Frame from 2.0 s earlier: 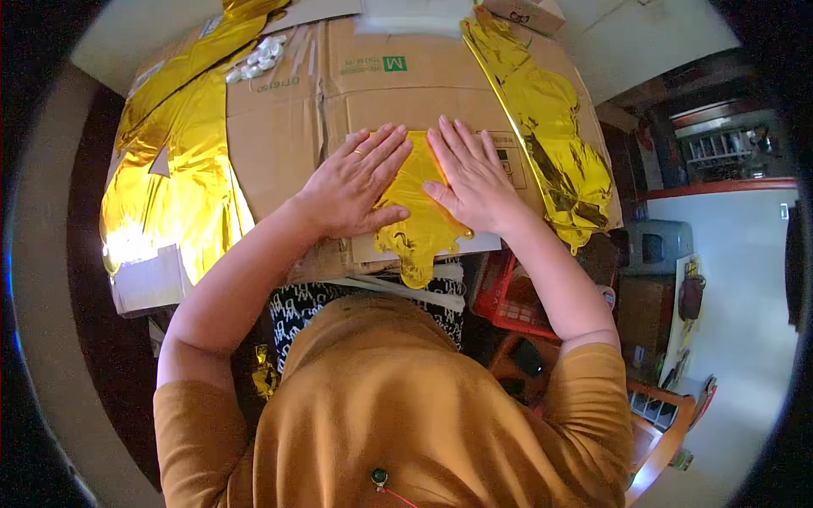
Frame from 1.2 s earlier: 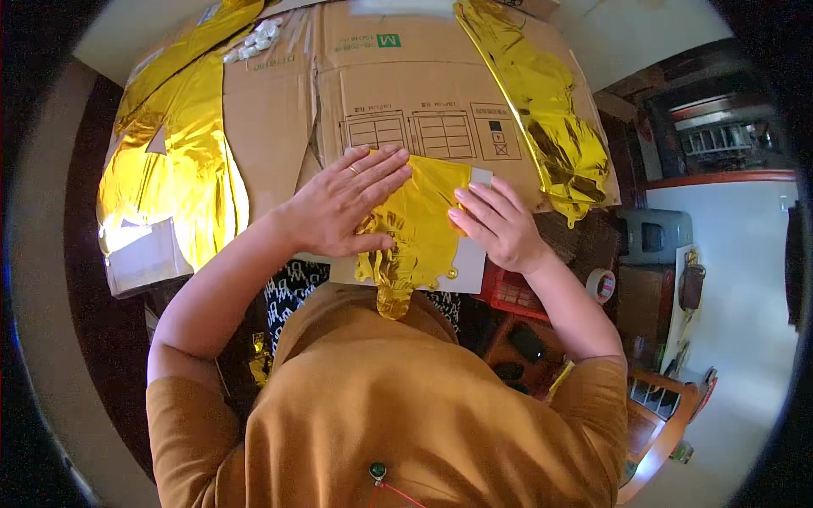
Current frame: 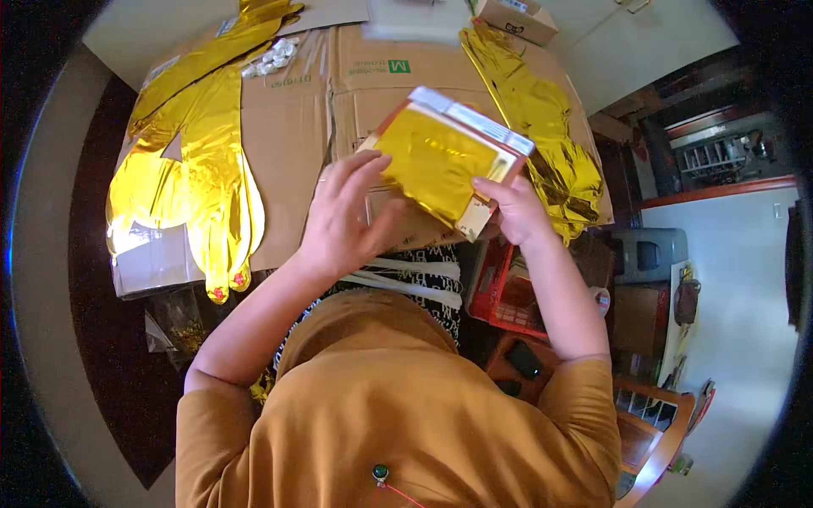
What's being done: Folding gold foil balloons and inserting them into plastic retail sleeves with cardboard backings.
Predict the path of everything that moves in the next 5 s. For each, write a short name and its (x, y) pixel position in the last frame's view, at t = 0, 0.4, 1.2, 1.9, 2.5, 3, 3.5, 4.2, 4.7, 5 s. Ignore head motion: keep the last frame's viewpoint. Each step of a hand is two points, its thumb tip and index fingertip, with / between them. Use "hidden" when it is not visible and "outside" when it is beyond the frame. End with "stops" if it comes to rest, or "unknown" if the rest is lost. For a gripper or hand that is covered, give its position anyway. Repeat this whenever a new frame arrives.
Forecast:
gold foil balloon: (434, 163) (416, 174) (409, 170) (384, 188) (394, 193) (409, 165) (394, 170) (404, 171) (409, 180) (422, 177)
cardboard backing card, white with a printed side: (445, 160) (428, 187) (412, 198) (581, 128) (421, 124) (422, 151) (418, 145) stops
left hand: (396, 205)/(383, 153) (377, 199)/(354, 137) (353, 159)/(387, 98) (336, 162)/(382, 102) (343, 164)/(387, 98) (373, 138)/(392, 82) (367, 176)/(376, 117) (379, 147)/(385, 107) (380, 140)/(382, 104) (404, 182)/(397, 125)
right hand: (474, 180)/(470, 161) (417, 232)/(400, 217) (470, 166)/(473, 171) (592, 97)/(593, 92) (476, 145)/(470, 124) (483, 141)/(479, 122) (412, 162)/(431, 119) (447, 193)/(436, 170) (447, 224)/(438, 199) (462, 205)/(456, 181)

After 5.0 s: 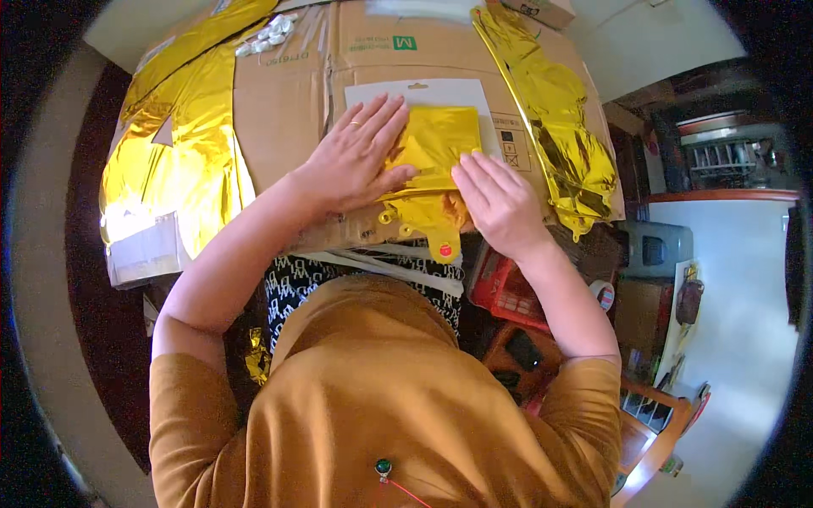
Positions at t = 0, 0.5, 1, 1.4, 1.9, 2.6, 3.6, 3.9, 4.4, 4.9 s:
gold foil balloon: (427, 163) (425, 164) (426, 165) (440, 163) (436, 164) (418, 166) (419, 149) stops
left hand: (407, 167)/(402, 106) (401, 172)/(400, 109) (409, 200)/(417, 132) (432, 187)/(445, 132) (438, 179)/(449, 126) (445, 181)/(476, 139) (377, 120)/(385, 85) (375, 110)/(381, 85) (370, 111)/(386, 94) (371, 113)/(384, 99)
right hand: (469, 194)/(463, 168) (467, 203)/(461, 177) (425, 246)/(442, 193) (409, 249)/(432, 198) (415, 253)/(431, 195) (420, 247)/(429, 192) (427, 133)/(449, 96) (428, 135)/(448, 94) (428, 136)/(443, 94) (429, 195)/(423, 153)

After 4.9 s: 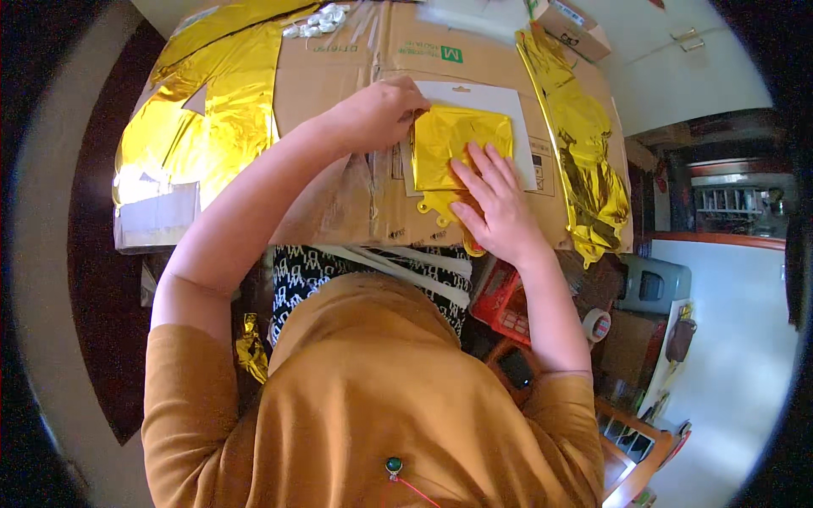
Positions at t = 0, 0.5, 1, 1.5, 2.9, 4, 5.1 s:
gold foil balloon: (455, 155) (459, 158) (457, 164) (462, 155) (459, 147) (450, 148) (448, 175)
cardboard backing card, white with a printed side: (467, 137) (467, 137) (467, 137) (467, 137) (467, 137) (447, 191) (445, 207)
left hand: (411, 117)/(424, 105) (411, 131)/(428, 122) (424, 123)/(432, 100) (437, 149)/(429, 90) (395, 92)/(395, 69) (377, 214)/(387, 177) (415, 218)/(432, 166)
right hand: (456, 205)/(456, 164) (483, 209)/(473, 182) (507, 161)/(508, 149) (486, 111)/(489, 99) (507, 126)/(508, 109) (469, 224)/(467, 207) (485, 248)/(484, 241)

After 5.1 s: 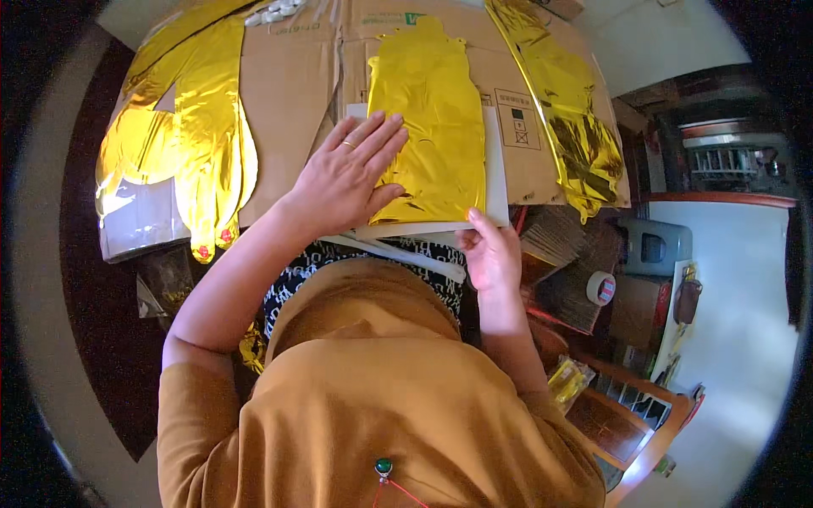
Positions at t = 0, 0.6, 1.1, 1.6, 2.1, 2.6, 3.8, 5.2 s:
gold foil balloon: (427, 137) (427, 145) (400, 200) (413, 143) (402, 116) stops
cardboard backing card, white with a printed side: (427, 170) (427, 180) (410, 245) (419, 167) (410, 157) (411, 157) (408, 160) (406, 163)
left hand: (396, 185)/(408, 128) (349, 208)/(345, 185) (358, 259)/(335, 240) (363, 178)/(349, 150) (344, 153)/(327, 120) (358, 171)/(364, 128) (368, 190)/(375, 129) (340, 131)/(346, 81)
right hand: (475, 211)/(474, 205) (477, 221)/(472, 218) (474, 277)/(464, 266) (489, 205)/(483, 205) (467, 166)/(468, 176) (460, 179)/(467, 192) (401, 239)/(415, 190) (371, 258)/(362, 206)

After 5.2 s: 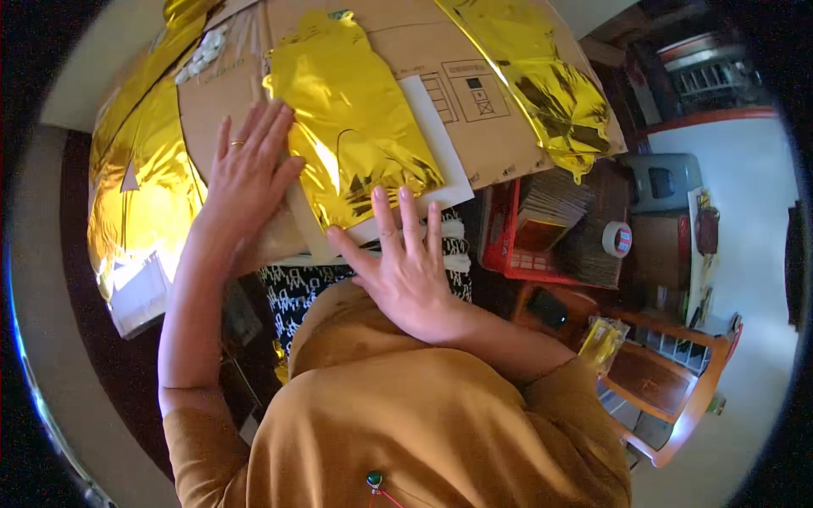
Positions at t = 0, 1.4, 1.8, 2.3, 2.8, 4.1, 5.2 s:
gold foil balloon: (353, 124) (345, 120) (343, 113) (345, 120) (341, 112) (368, 222) (382, 281)
cardboard backing card, white with a printed side: (373, 168) (365, 165) (364, 165) (370, 166) (365, 166) (389, 264) (389, 315)
left hand: (294, 159)/(283, 107) (369, 215)/(368, 138) (374, 214)/(373, 139) (388, 168)/(412, 109) (356, 180)/(364, 118) (311, 258)/(339, 251) (325, 292)/(314, 249)
right hand: (362, 274)/(333, 229) (389, 264)/(401, 197) (372, 263)/(367, 203) (376, 264)/(366, 201) (383, 261)/(368, 199) (428, 310)/(411, 294) (447, 264)/(439, 220)

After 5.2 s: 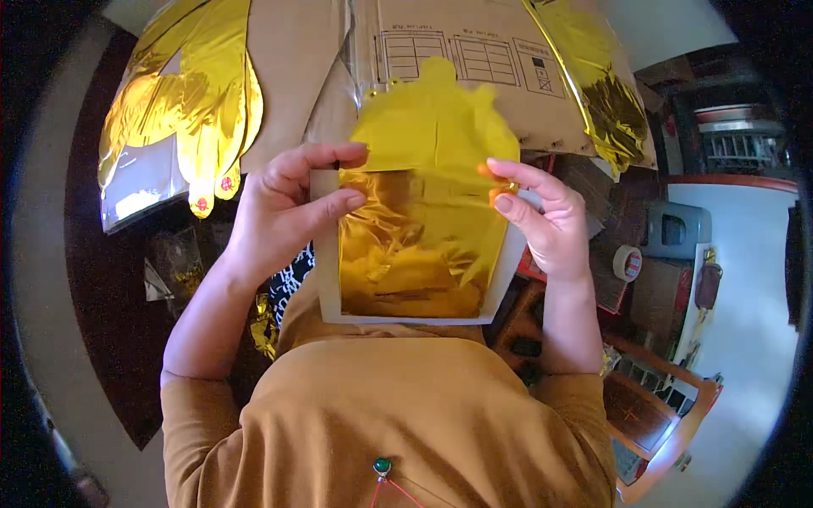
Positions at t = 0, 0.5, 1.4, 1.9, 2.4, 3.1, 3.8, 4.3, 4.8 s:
gold foil balloon: (422, 203) (419, 269) (442, 77) (435, 79) (448, 74) (441, 85) (444, 85) (443, 66) (436, 60)
cardboard backing card, white with a printed side: (419, 244) (417, 276) (445, 86) (444, 90) (447, 90) (490, 119) (440, 39) (438, 55) (438, 55)
left hand: (355, 201)/(357, 153) (341, 250)/(336, 231) (425, 73)/(412, 17) (431, 97)/(410, 34) (444, 99)/(414, 32) (434, 91)/(432, 36) (425, 96)/(426, 35) (429, 63)/(417, 17) (400, 60)/(408, 17)
right hand: (493, 203)/(494, 157) (516, 262)/(522, 251) (478, 44)/(479, 45) (440, 77)/(463, 31) (517, 67)/(528, 63) (558, 162)/(551, 167) (511, 82)/(524, 92) (466, 55)/(481, 25) (466, 65)/(477, 26)

